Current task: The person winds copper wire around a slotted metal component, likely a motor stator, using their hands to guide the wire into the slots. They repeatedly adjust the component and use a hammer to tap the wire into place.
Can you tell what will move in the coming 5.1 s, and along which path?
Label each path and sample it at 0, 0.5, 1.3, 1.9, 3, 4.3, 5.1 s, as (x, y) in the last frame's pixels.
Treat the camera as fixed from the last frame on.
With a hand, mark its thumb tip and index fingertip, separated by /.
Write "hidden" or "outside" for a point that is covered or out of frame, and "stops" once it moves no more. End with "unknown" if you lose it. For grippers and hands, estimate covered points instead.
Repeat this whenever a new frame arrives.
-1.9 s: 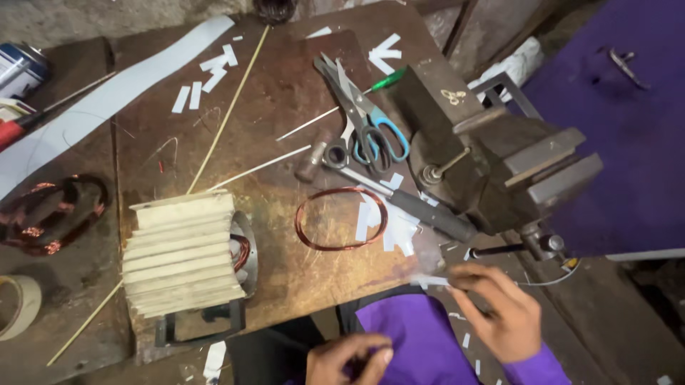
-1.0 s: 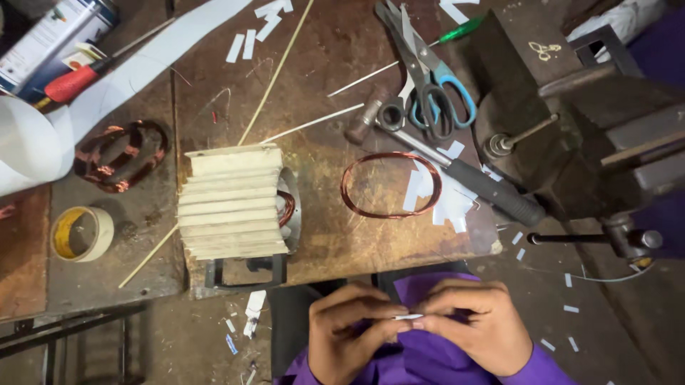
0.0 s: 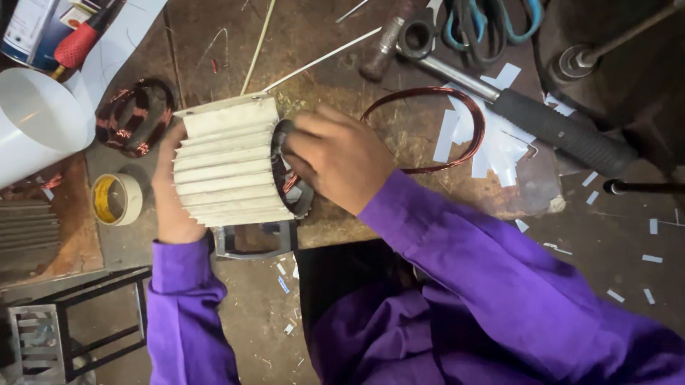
cream finned motor stator housing: (236, 166) (230, 166) (233, 166) (233, 166) (238, 164) (239, 163) (254, 128)
left hand: (208, 152)/(193, 122) (203, 150)/(212, 136) (194, 139)/(214, 124) (177, 136)/(209, 118) (216, 151)/(222, 143) (130, 201)/(117, 186) (293, 208)/(265, 183)
right hand: (289, 160)/(291, 144) (285, 152)/(280, 141) (292, 158)/(281, 146) (289, 163)/(283, 145) (287, 155)/(286, 146) (304, 114)/(313, 103) (329, 177)/(301, 159)

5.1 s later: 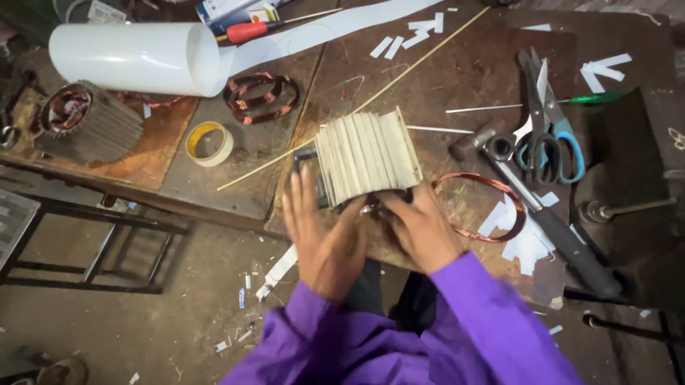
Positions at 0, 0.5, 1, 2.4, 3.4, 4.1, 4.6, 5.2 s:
left hand: (361, 226)/(357, 198) (356, 204)/(350, 186) (350, 213)/(350, 197) (353, 227)/(334, 214) (371, 253)/(366, 230) (369, 209)/(391, 204) (350, 195)/(394, 202) (375, 210)/(390, 211)
right hand: (391, 218)/(379, 195) (372, 200)/(374, 187) (369, 208)/(379, 186) (371, 222)/(385, 214) (387, 214)/(395, 210) (389, 227)/(396, 222) (392, 211)/(400, 208) (399, 204)/(409, 204)

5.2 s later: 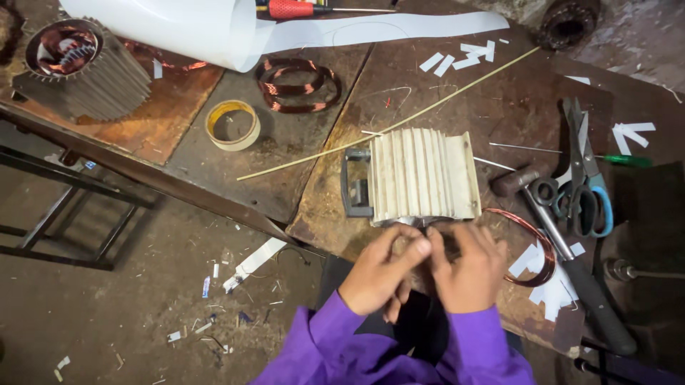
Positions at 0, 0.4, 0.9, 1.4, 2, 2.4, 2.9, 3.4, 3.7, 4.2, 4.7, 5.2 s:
cream finned motor stator housing: (418, 176) (418, 176) (418, 176) (418, 176) (418, 176) (418, 176) (418, 176) (418, 176) (419, 183) (375, 169) (379, 188) (378, 187)
left hand: (417, 239)/(419, 238) (416, 243)/(415, 239) (407, 230)/(420, 240) (417, 239)/(420, 238) (408, 243)/(414, 229) (409, 235)/(411, 220) (404, 235)/(403, 216) (324, 193)/(329, 200) (357, 130)/(375, 129) (441, 335)/(403, 243) (471, 323)/(442, 272) (358, 241)/(369, 223)
right hand: (432, 234)/(441, 235) (427, 246)/(429, 239) (426, 239)/(433, 236) (430, 233)/(435, 232) (413, 242)/(413, 233) (413, 228)/(420, 236) (410, 229)/(417, 237) (421, 240)/(433, 241) (375, 296)/(420, 246) (401, 131)/(404, 129) (406, 174)/(413, 152) (394, 245)/(396, 227)

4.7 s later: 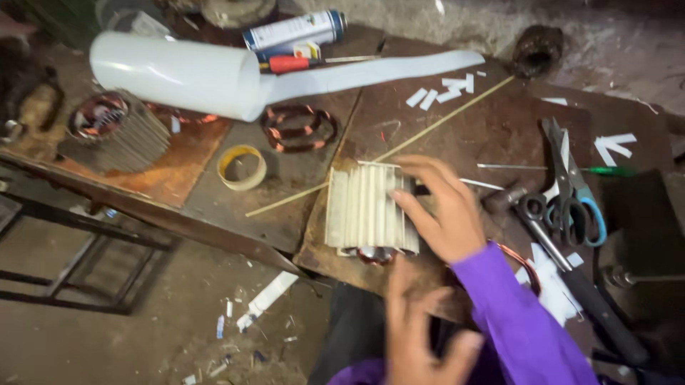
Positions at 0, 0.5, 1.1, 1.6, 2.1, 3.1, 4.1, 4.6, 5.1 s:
cream finned motor stator housing: (372, 212) (375, 212) (378, 218) (377, 219) (376, 221) (375, 241) (377, 240) (365, 246) (360, 240)
left hand: (475, 336)/(442, 288) (362, 265)/(370, 247) (375, 267)/(376, 252) (386, 279)/(377, 258) (384, 289)/(375, 272) (300, 212)/(340, 211) (393, 289)/(400, 268) (390, 279)/(396, 255) (399, 276)/(409, 256)
right hand: (396, 198)/(402, 177) (395, 265)/(395, 248) (399, 269)/(405, 253) (404, 270)/(406, 253) (418, 295)/(423, 285) (418, 293)/(418, 289) (416, 284)/(420, 275) (415, 281)/(421, 279) (419, 277)/(423, 276)

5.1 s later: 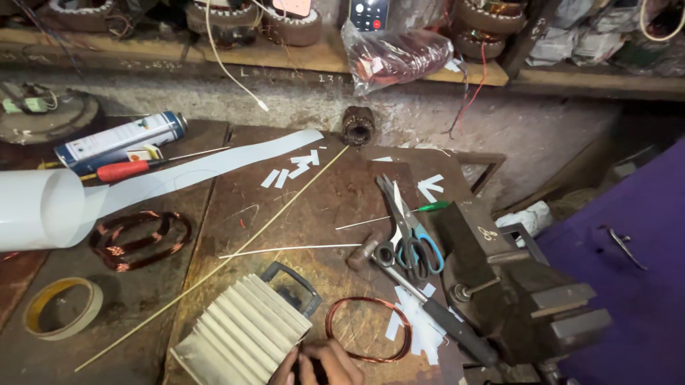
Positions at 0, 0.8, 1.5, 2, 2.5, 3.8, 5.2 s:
cream finned motor stator housing: (244, 333) (251, 337) (252, 337) (251, 331) (247, 325) (247, 325) (245, 312)
left hand: (297, 355)/(303, 329) (293, 374)/(294, 355) (293, 373)/(294, 356) (291, 369)/(293, 341) outside outside/(181, 349) outside/(236, 374)
right hand: (305, 355)/(309, 351) (314, 363)/(318, 352) (311, 355)/(316, 348) (325, 353)/(330, 353) outside/(366, 374) (301, 349)/(321, 300) (250, 268)/(255, 241)

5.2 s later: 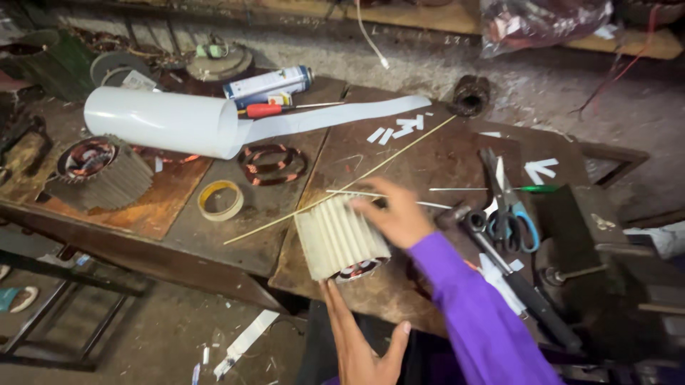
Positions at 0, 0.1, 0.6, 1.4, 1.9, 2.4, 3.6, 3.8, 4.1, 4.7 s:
oval copper wire coil: (444, 283) (444, 283) (444, 283) (446, 304) (428, 346) (398, 373) (431, 332) (421, 336) (413, 359) (414, 348)
left hand: (403, 325)/(327, 286) (402, 319)/(324, 283) (328, 228)/(327, 200) (421, 346)/(419, 333) (371, 352)/(388, 356) outside unknown
right hand: (352, 205)/(358, 185) (340, 211)/(348, 190) (326, 324)/(361, 272) (447, 356)/(449, 346) outside/(419, 384) (398, 384)/(394, 354) (440, 318)/(451, 267) (445, 325)/(435, 285) (419, 351)/(411, 338) (506, 321)/(495, 328)

